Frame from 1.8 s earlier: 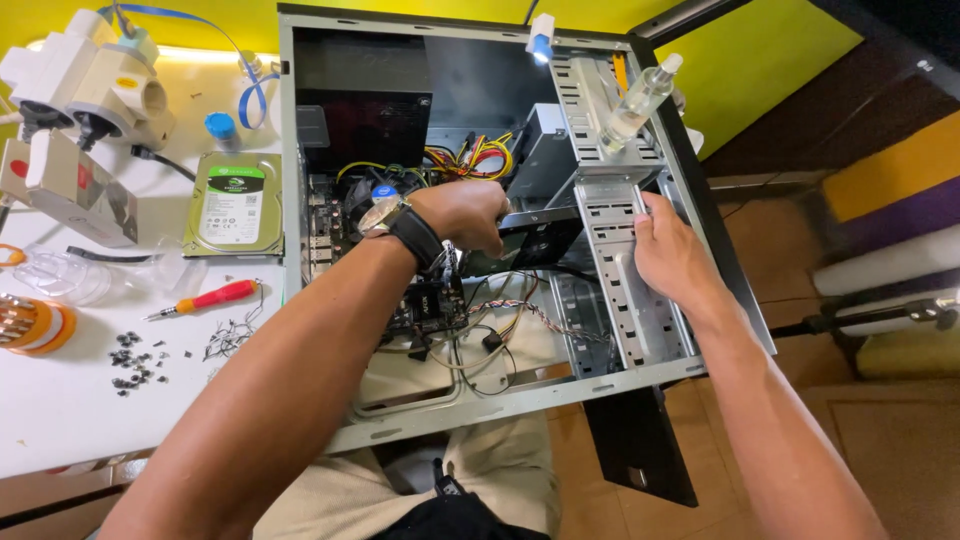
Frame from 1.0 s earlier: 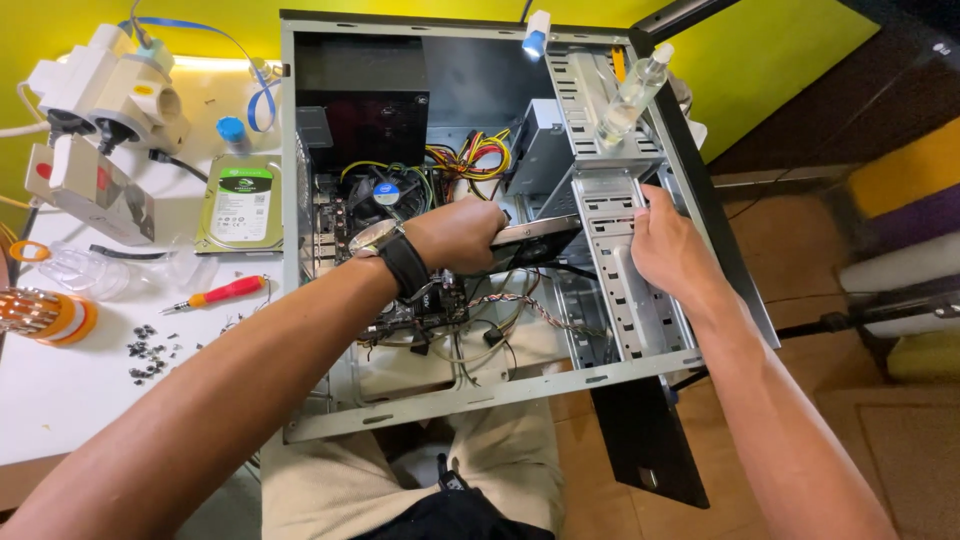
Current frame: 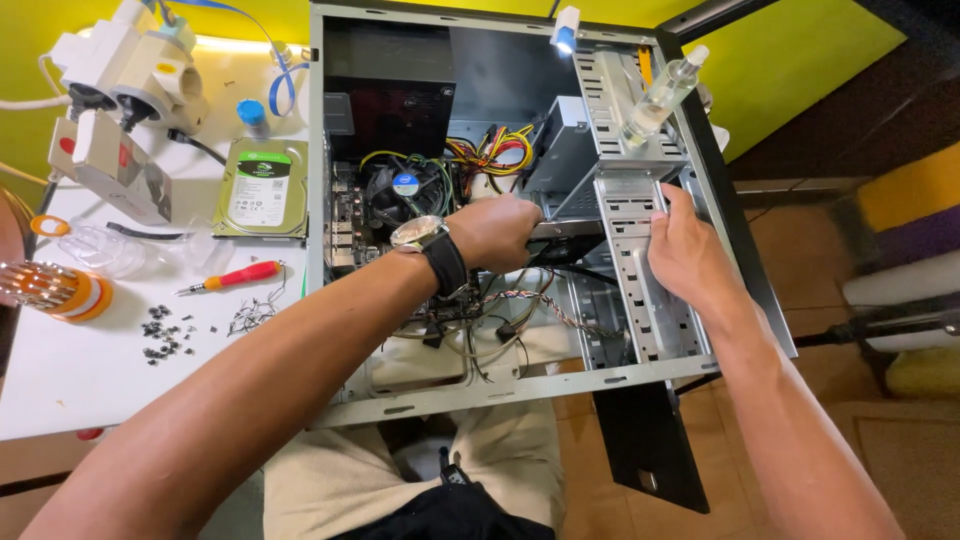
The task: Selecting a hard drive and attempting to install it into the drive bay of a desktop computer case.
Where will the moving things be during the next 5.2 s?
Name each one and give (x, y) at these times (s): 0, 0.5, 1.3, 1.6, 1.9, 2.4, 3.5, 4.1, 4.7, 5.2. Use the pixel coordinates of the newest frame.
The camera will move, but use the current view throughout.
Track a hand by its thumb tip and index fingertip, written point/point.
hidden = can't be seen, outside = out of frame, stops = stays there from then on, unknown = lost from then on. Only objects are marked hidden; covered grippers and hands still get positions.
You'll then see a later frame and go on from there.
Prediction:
black and silver hard drive: (561, 241) (564, 238) (559, 234) (564, 231) (579, 236) stops
left hand: (524, 249)/(519, 242) (527, 249)/(520, 237) (523, 243)/(518, 233) (541, 241)/(534, 228) (571, 247)/(562, 233) (573, 253)/(569, 233) (562, 257)/(558, 239) (562, 253)/(559, 238) (564, 253)/(564, 235) (556, 254)/(556, 241)
right hand: (660, 211)/(662, 192) (663, 212)/(665, 192) (660, 215)/(659, 194) (661, 216)/(661, 195) (660, 217)/(660, 195) (646, 210)/(663, 198) (646, 209)/(663, 216) (673, 225)/(665, 215) stops

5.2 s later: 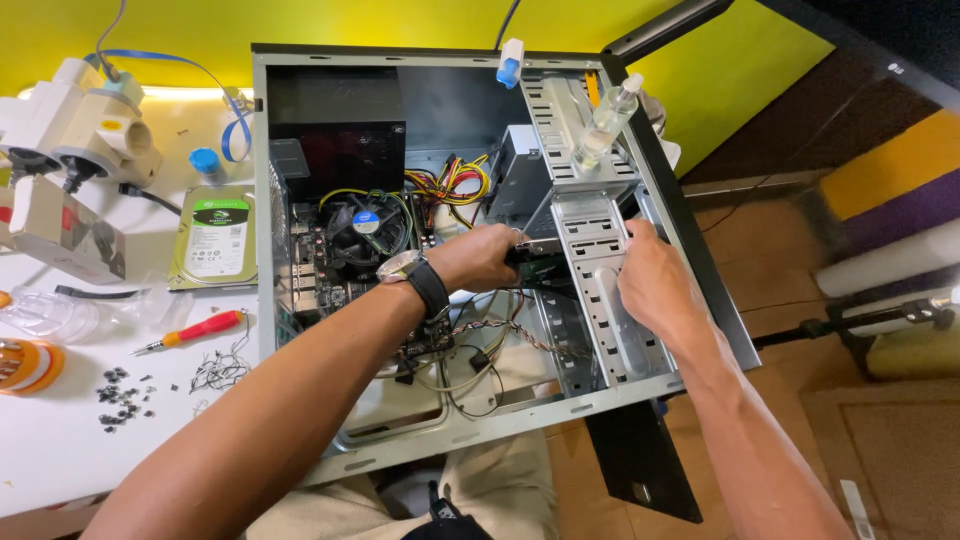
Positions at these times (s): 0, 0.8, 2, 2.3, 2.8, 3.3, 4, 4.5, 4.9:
black and silver hard drive: (542, 258) (538, 257) (463, 214) (494, 210) (516, 212) (533, 203) (537, 195) stops
left hand: (521, 279)/(521, 265) (518, 285)/(512, 265) (433, 226)/(413, 212) (459, 212)/(442, 201) (504, 224)/(485, 209) (526, 215)/(517, 200) (541, 214)/(534, 196) (540, 211)/(539, 195) (543, 211)/(541, 192)

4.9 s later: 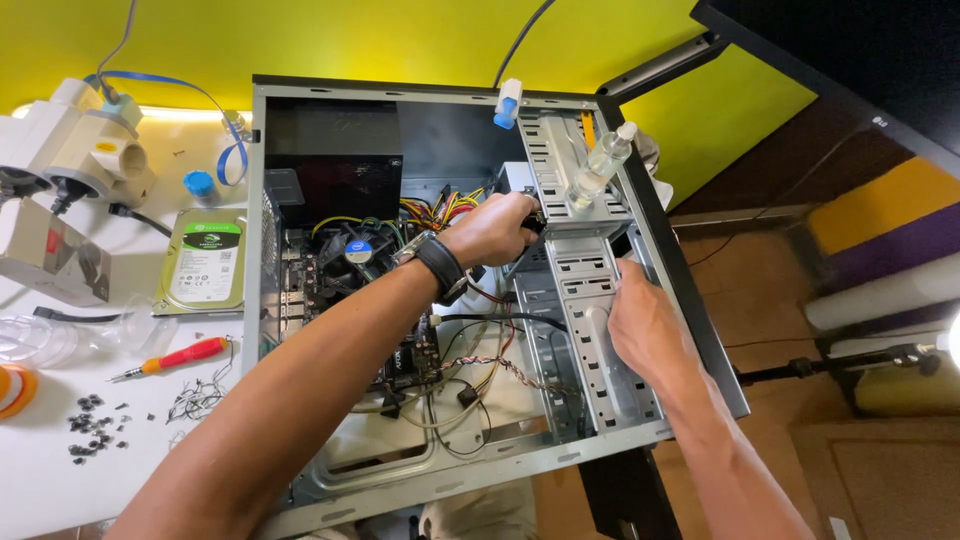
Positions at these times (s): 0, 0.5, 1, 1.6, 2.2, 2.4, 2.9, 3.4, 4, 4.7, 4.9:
black and silver hard drive: (534, 224) (533, 221) (534, 220) (533, 218) (533, 217) (533, 218) (535, 217) (535, 215) (530, 221) (472, 276) (478, 280)
left hand: (537, 242)/(536, 223) (536, 237)/(535, 214) (536, 235)/(537, 210) (537, 233)/(536, 210) (537, 232)/(536, 205) (537, 231)/(536, 204) (537, 232)/(538, 211) (537, 230)/(539, 210) (524, 233)/(523, 210) (437, 285)/(434, 259) (442, 288)/(437, 260)

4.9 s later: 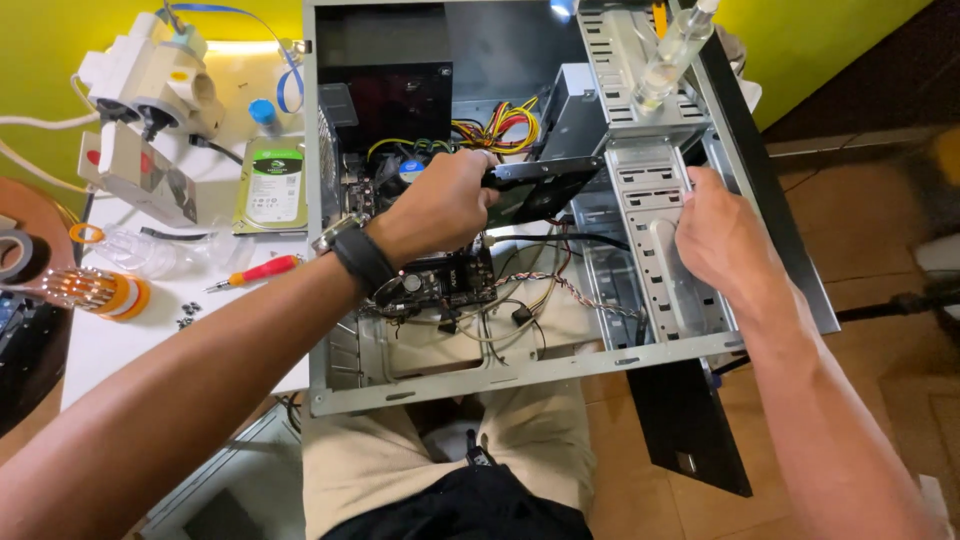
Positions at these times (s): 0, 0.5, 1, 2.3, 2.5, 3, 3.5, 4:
black and silver hard drive: (537, 191) (554, 192) (552, 193) (555, 191) (553, 190) (561, 191) (564, 189) (568, 195)
left hand: (500, 197)/(496, 171) (516, 191)/(516, 167) (518, 197)/(524, 171) (508, 191)/(522, 165) (508, 190)/(523, 162) (511, 188)/(532, 162) (527, 196)/(524, 174) (540, 190)/(536, 172)
right hand: (697, 200)/(691, 183) (696, 200)/(690, 184) (696, 197)/(691, 179) (672, 185)/(662, 146) (671, 186)/(663, 146) (671, 187)/(662, 146) (638, 163)/(684, 143) (596, 167)/(655, 164)

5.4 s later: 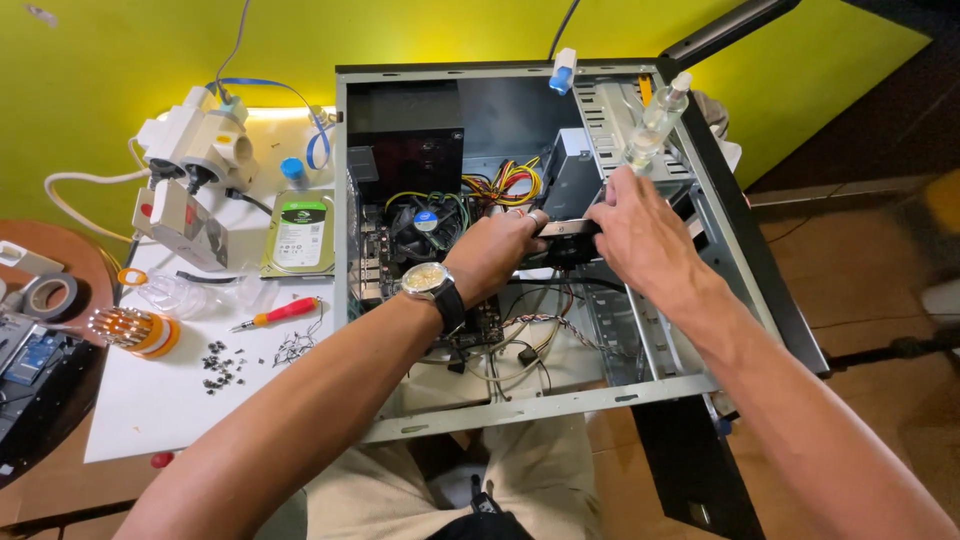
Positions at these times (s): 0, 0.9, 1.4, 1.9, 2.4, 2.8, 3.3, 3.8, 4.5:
black and silver hard drive: (564, 243) (587, 246) (593, 242) (593, 242) (594, 239) (587, 238) stops
left hand: (544, 243)/(539, 226) (572, 245)/(566, 228) (577, 242)/(577, 224) (577, 240)/(577, 221) (580, 246)/(574, 220) (579, 229)/(573, 192) (548, 253)/(543, 221) (549, 251)/(547, 228) (545, 252)/(550, 214)
right hand: (602, 237)/(599, 219) (684, 217)/(663, 195) (677, 229)/(674, 204) (676, 225)/(676, 201) (677, 225)/(676, 202) (681, 222)/(678, 200) (674, 224)/(676, 203) (651, 216)/(672, 215) (638, 199)/(667, 213)

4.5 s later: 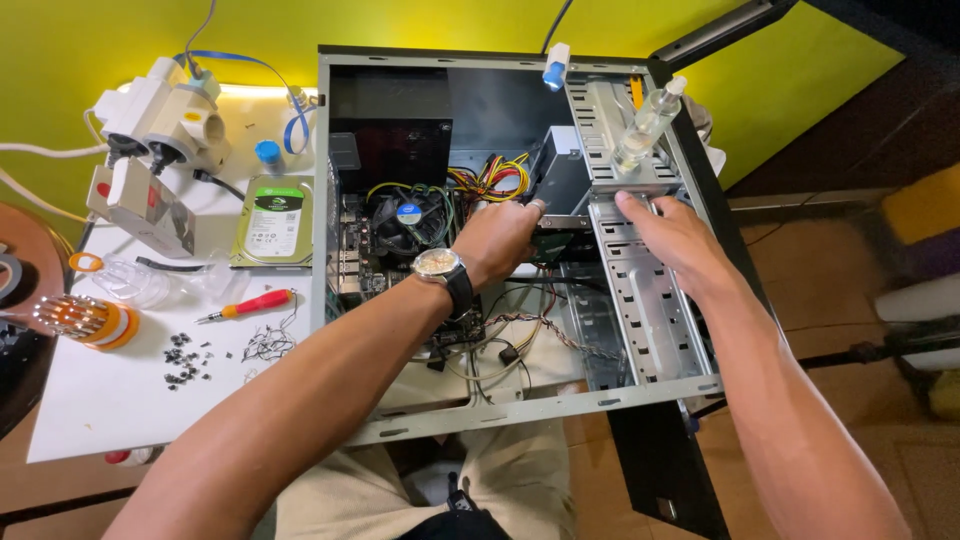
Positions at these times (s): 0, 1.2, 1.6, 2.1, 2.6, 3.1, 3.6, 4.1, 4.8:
left hand: (528, 247)/(535, 209) (543, 252)/(552, 213) (544, 242)/(558, 208) (550, 249)/(556, 218) (547, 249)/(560, 215) (553, 250)/(553, 210) (559, 250)/(553, 215) (555, 244)/(546, 216) (543, 241)/(533, 201)
right hand: (623, 197)/(650, 212) (641, 203)/(651, 212) (654, 203)/(652, 208) (667, 224)/(658, 201) (666, 224)/(656, 199) (669, 227)/(657, 190) stops

